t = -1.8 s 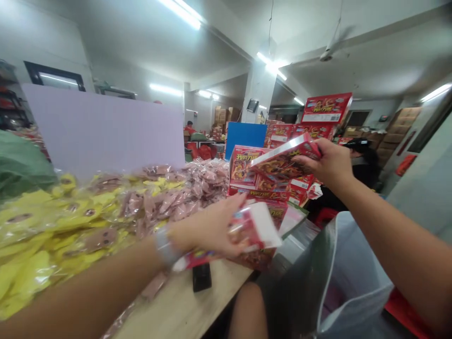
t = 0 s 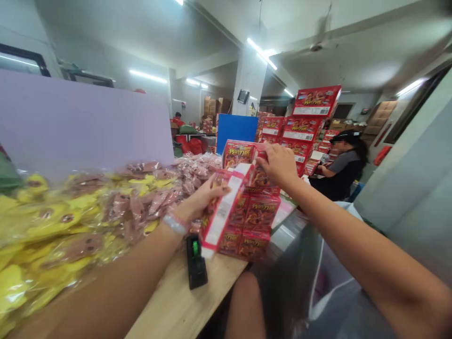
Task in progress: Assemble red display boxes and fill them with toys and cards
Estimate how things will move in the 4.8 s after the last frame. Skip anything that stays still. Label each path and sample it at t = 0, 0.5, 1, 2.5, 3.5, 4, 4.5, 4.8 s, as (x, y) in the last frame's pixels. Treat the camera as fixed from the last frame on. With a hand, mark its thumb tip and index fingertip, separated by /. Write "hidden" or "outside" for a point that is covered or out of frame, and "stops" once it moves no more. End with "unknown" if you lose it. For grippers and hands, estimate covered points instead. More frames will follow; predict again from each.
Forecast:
red display box: (225, 211) (194, 298) outside (149, 317) outside stops
right hand: (256, 159)/(262, 146) (206, 271)/(190, 280) outside (174, 304)/(179, 315) outside outside outside (108, 319)/(112, 323)

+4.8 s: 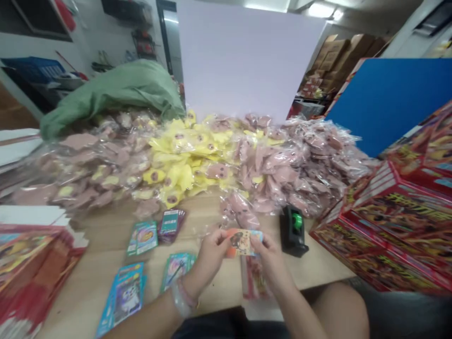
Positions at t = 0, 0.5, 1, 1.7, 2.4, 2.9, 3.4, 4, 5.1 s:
red display box: (256, 278) (256, 278) (256, 278) (256, 278) (256, 278) (256, 278) (276, 275) (297, 273) outside
small bunch of trading cards: (244, 242) (250, 242) (153, 184) (159, 136) (232, 152) (285, 212) (338, 297) (325, 292) hidden
bagged pink toy: hidden hidden hidden (113, 175) (162, 155) (211, 210) (312, 272) hidden hidden
left hand: (237, 237)/(236, 242) (245, 232)/(242, 243) (133, 189)/(119, 179) (117, 174)/(114, 173) (156, 148)/(161, 150) (218, 206)/(216, 207) (243, 273)/(268, 265) (278, 291)/(295, 248) outside/(281, 322)
right hand: (250, 235)/(247, 237) (258, 233)/(253, 234) (153, 181)/(154, 186) (152, 133)/(157, 139) (228, 147)/(230, 147) (283, 207)/(280, 203) (334, 287)/(326, 272) (319, 284)/(314, 283) outside/(323, 318)

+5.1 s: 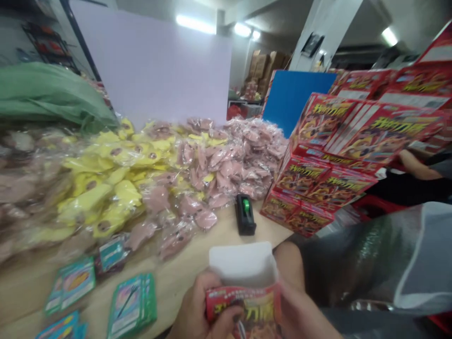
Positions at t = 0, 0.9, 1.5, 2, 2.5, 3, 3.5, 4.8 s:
red display box: (244, 301) outside (223, 244) (224, 233) (213, 244) (249, 197) (291, 144) hidden
left hand: (227, 310)/(219, 294) (221, 328)/(209, 272) (217, 252)/(225, 239) (217, 242)/(225, 229) (216, 260)/(211, 227) outside unknown
right hand: (272, 273)/(248, 274) (220, 309)/(204, 304) (246, 217)/(247, 220) (234, 233)/(238, 247) (224, 251)/(228, 237) unknown

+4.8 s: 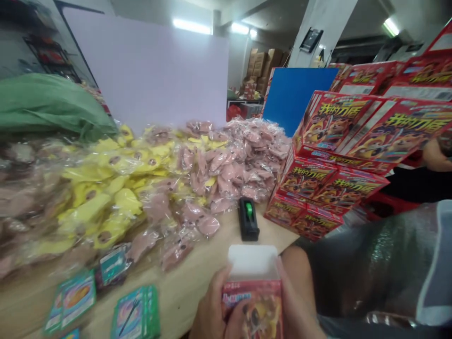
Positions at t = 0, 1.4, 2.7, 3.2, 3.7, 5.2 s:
red display box: (252, 301) (232, 255) (233, 286) stops
left hand: (236, 296)/(229, 270) (215, 264)/(222, 242) unknown

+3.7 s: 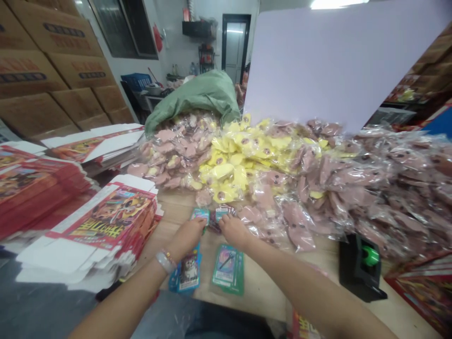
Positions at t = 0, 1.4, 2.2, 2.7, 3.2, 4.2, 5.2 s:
red display box: (304, 322) (304, 322) (321, 305) (317, 282) outside outside (343, 280)
small bunch of trading cards: hidden (270, 220) outside hidden hidden hidden hidden
bagged pink toy: hidden (275, 238) outside hidden hidden hidden hidden
left hand: (201, 229)/(209, 227) (263, 216)/(261, 215) outside/(382, 316) outside/(379, 285) outside/(357, 301) outside/(311, 305) (349, 288)/(348, 277)
right hand: (225, 228)/(221, 227) (277, 212)/(276, 213) outside outside/(403, 313) unknown

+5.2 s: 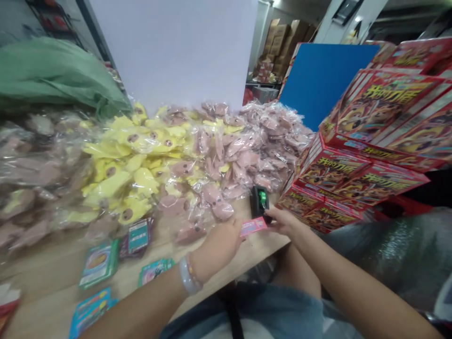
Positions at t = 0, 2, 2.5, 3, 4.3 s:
red display box: (252, 227) outside (385, 103) hidden hidden
red display box: hidden (324, 192) (400, 158) (263, 280) (258, 337)
left hand: (243, 236)/(244, 228) (360, 199)/(357, 133) (375, 180)/(373, 135) (246, 285)/(245, 270) (240, 303)/(233, 267)
right hand: (264, 211)/(266, 213) outside (371, 90)/(406, 46) (269, 253)/(248, 269) (250, 292)/(234, 296)

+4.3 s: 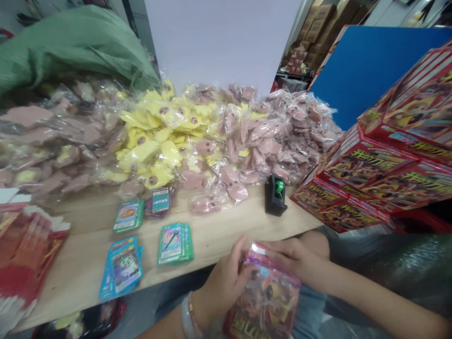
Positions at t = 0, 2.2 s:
right hand: (267, 254)/(249, 256) (275, 206)/(273, 220)

